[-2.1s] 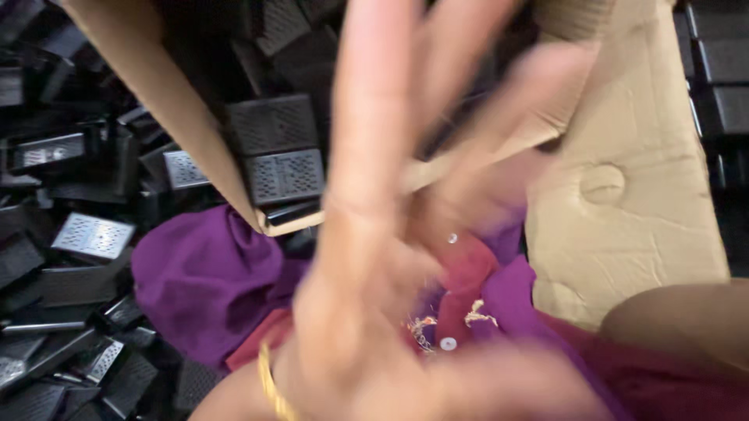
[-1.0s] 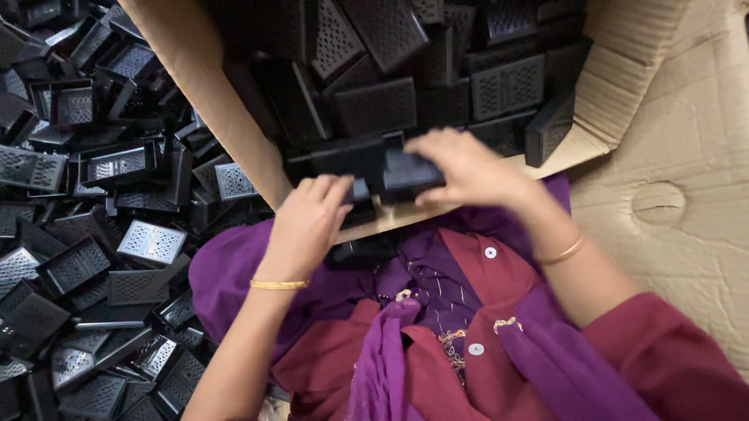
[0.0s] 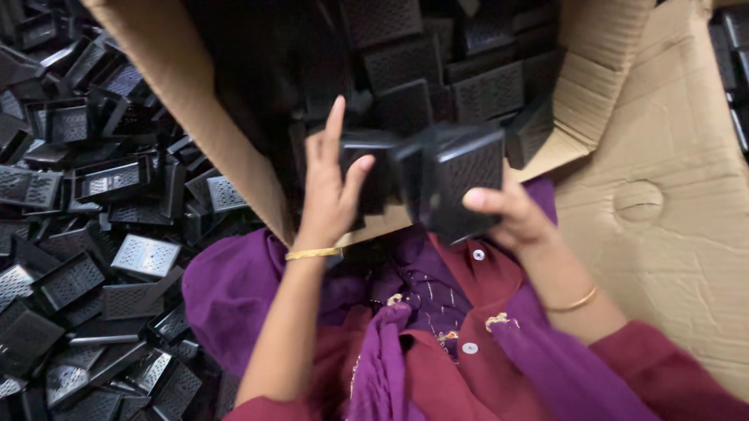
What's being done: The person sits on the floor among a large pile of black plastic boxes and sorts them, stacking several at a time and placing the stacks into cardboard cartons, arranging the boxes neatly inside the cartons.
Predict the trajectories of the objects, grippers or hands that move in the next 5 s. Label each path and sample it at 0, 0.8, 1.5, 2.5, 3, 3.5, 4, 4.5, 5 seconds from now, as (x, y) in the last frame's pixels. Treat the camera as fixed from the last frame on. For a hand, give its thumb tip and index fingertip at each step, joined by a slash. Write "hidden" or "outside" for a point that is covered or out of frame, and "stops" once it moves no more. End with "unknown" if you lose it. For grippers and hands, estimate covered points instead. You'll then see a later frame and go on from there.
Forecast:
stack of black plastic boxes: (454, 178) (547, 229) outside outside outside outside outside outside outside
black perforated plastic box: (530, 131) (530, 131) (530, 131) (530, 131) (505, 153) (383, 180) (373, 181) hidden hidden
stack of black plastic boxes: hidden hidden hidden outside outside outside outside outside (680, 139)
left hand: (369, 162)/(344, 111) (518, 212)/(535, 165) (534, 175)/(544, 124) (495, 183)/(508, 140) (483, 164)/(476, 126) (365, 192)/(354, 159) (360, 180)/(340, 164) (650, 213)/(681, 190) (644, 207)/(647, 199)
right hand: (468, 198)/(442, 153) (502, 276)/(597, 215) (723, 293)/outside outside outside (517, 194)/(529, 146) (496, 187)/(513, 133) (698, 326)/outside (696, 285)/outside

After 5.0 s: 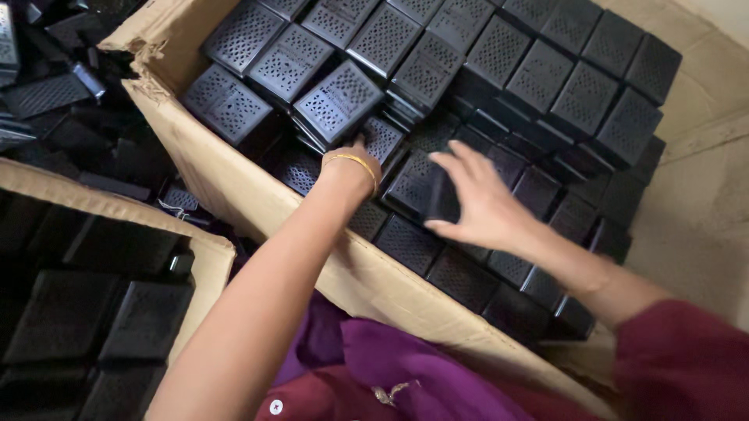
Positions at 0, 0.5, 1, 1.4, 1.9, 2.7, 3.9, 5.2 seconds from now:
small stack of black plastic boxes: (421, 187) (401, 157) (381, 128) (382, 134) (392, 129) (385, 125) (385, 115) hidden
left hand: (368, 177)/(369, 163) (395, 137)/(392, 131) (368, 156)/(365, 159) (365, 185)/(361, 178) (376, 162)/(372, 138) (389, 173)/(381, 163) (330, 263)/(319, 222) outside
right hand: (433, 225)/(439, 151) (368, 172)/(377, 127) (367, 186)/(377, 119) (370, 185)/(380, 125) (417, 222)/(430, 170) (408, 195)/(414, 137) (380, 152)/(387, 88) (157, 372)/(122, 353)

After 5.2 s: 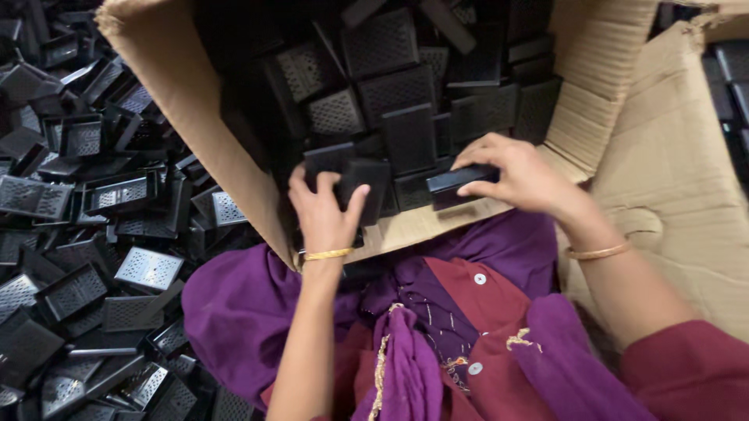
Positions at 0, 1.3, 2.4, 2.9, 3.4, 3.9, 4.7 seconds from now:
stack of black plastic boxes: (460, 184) (533, 174) (530, 258) (630, 283) outside outside outside
left hand: (363, 188)/(333, 175) (486, 167)/(442, 127) (508, 243)/(516, 200) (602, 247)/(614, 213) outside (714, 290)/(692, 271) (711, 230)/(714, 203)
right hand: (463, 198)/(458, 169) (556, 166)/(538, 152) (488, 310)/(576, 255) (569, 342)/(724, 275) outside outside outside

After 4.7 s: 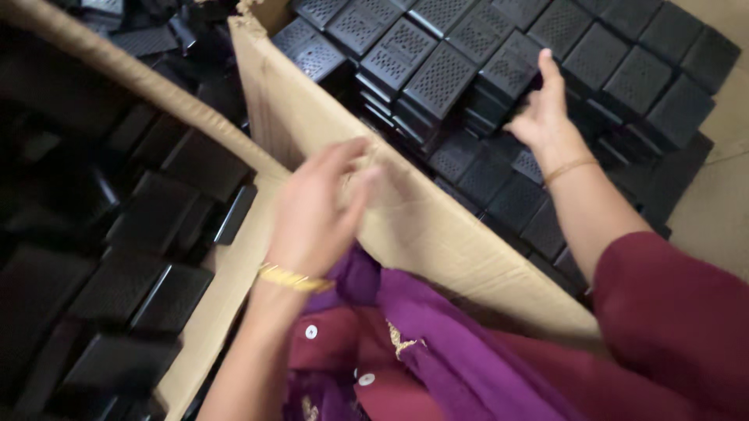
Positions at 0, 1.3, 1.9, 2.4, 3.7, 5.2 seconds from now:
stack of black plastic boxes: (507, 74) hidden hidden hidden hidden (522, 67)
stack of black plastic boxes: hidden hidden (169, 304) (154, 270) (203, 225) (538, 219)
left hand: (371, 176)/(362, 147) outside/(130, 380) (132, 409)/(76, 384) (79, 418)/outside (187, 321)/(121, 310) (453, 247)/(444, 153)
right hand: (544, 49)/(500, 70) (195, 305)/(145, 282) (199, 301)/(169, 284) (187, 309)/(168, 297) (218, 251)/(203, 193) (526, 284)/(563, 138)

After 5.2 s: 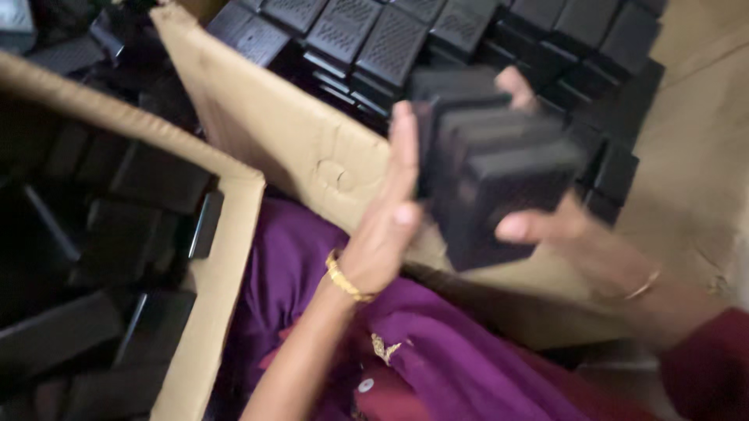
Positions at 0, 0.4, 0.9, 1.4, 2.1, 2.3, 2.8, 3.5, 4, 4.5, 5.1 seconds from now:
stack of black plastic boxes: (494, 170) (536, 79) (496, 49) (498, 53) hidden hidden hidden hidden hidden hidden hidden
stack of black plastic boxes: hidden hidden hidden hidden hidden hidden (84, 295) (92, 353) (124, 324) (94, 377) (264, 343)
left hand: (416, 213)/(395, 122) (522, 139)/(475, 94) (492, 172)/(463, 152) (498, 138)/(494, 105) (158, 365)/(127, 345) (168, 334)/(120, 314) (110, 389)/(55, 407) (184, 418)/(137, 415) (173, 409)/(130, 411) (113, 365)/(19, 368) (266, 315)/(257, 245)
right hand: (494, 235)/(506, 85) (544, 82)/(519, 81) (503, 35)/(480, 56) (513, 17)/(490, 25) (237, 273)/(198, 244) (146, 248)/(79, 214) (161, 252)/(83, 235) (156, 352)/(132, 280) (180, 288)/(167, 246) (192, 290)/(163, 289) (347, 334)/(334, 228)

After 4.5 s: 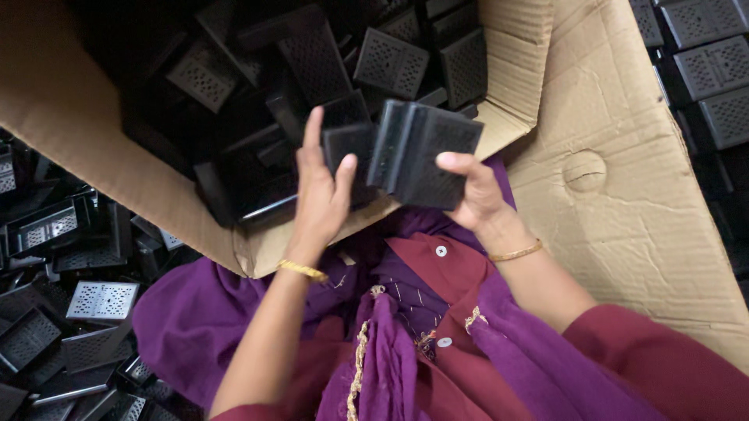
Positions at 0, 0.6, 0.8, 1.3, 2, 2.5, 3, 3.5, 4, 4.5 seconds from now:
stack of black plastic boxes: (424, 154) (530, 233) (528, 227) outside outside outside outside outside outside hidden
left hand: (353, 159)/(317, 112) (478, 220)/(487, 171) (475, 209)/(483, 169) (719, 276)/outside (693, 274)/(715, 249) (689, 275)/(722, 249) (685, 276)/(722, 251) (689, 275)/(724, 250) (678, 273)/(732, 241) (452, 180)/(463, 147)
right hand: (442, 160)/(416, 143) (477, 288)/(551, 210) (471, 289)/(538, 218) outside outside outside outside outside outside (675, 145)/(699, 84)

